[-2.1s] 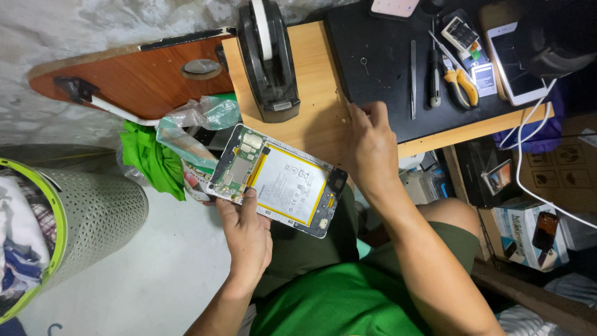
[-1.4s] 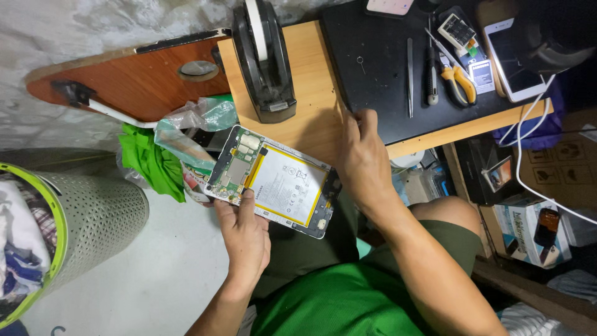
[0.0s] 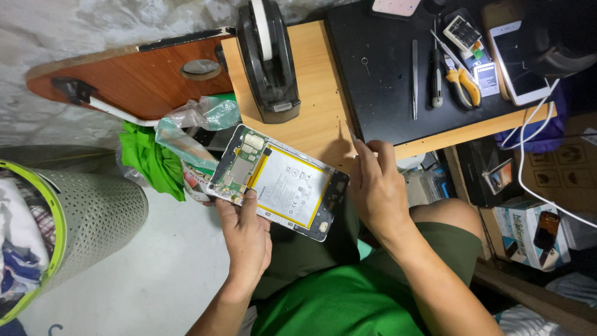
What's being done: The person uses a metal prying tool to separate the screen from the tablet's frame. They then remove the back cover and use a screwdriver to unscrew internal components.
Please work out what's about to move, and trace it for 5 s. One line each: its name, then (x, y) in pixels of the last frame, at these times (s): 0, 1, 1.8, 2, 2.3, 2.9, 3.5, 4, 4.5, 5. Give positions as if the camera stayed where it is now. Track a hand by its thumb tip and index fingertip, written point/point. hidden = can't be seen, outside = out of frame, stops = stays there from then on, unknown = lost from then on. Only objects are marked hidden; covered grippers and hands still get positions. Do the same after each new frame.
metal prying tool: (354, 139) (367, 127) (343, 133) (350, 164) (354, 174) (347, 130) (353, 123) (329, 132) (338, 149) (338, 106)
right hand: (357, 158)/(358, 141) (366, 148)/(362, 136) (342, 138)/(354, 133) (340, 177)/(348, 173) (344, 180)/(351, 174) (347, 130)/(344, 122) (346, 125)/(347, 117) (336, 136)/(334, 129) (339, 160)/(345, 143) (344, 114)/(339, 101)

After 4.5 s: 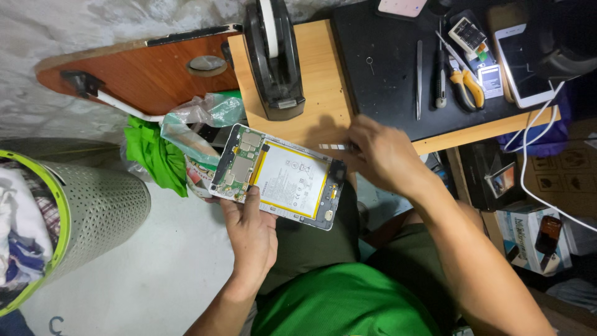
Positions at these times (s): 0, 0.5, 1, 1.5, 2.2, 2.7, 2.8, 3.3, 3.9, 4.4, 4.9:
opened tablet with exposed battery: (278, 176) (278, 178) (278, 176) (278, 176) (300, 192) (315, 200) (313, 200) (315, 199) (316, 198) (313, 198) (313, 202)
metal prying tool: (342, 147) (343, 104) (315, 106) (363, 147) (376, 149) (385, 181) (380, 177) (350, 173) (347, 173) (331, 156) (334, 163)
left hand: (255, 191)/(240, 174) (256, 192)/(239, 171) (256, 190)/(240, 171) (255, 190)/(239, 170) (268, 191)/(263, 175) (291, 181)/(289, 166) (291, 180)/(289, 165) stops
right hand: (343, 158)/(350, 141) (349, 112)/(345, 99) (329, 103)/(327, 97) (350, 150)/(352, 139) (369, 159)/(366, 151) (387, 188)/(388, 176) (386, 181)/(388, 173) (357, 178)/(365, 174) (352, 176)/(360, 170) (332, 167)/(338, 155) (332, 164)/(356, 159)

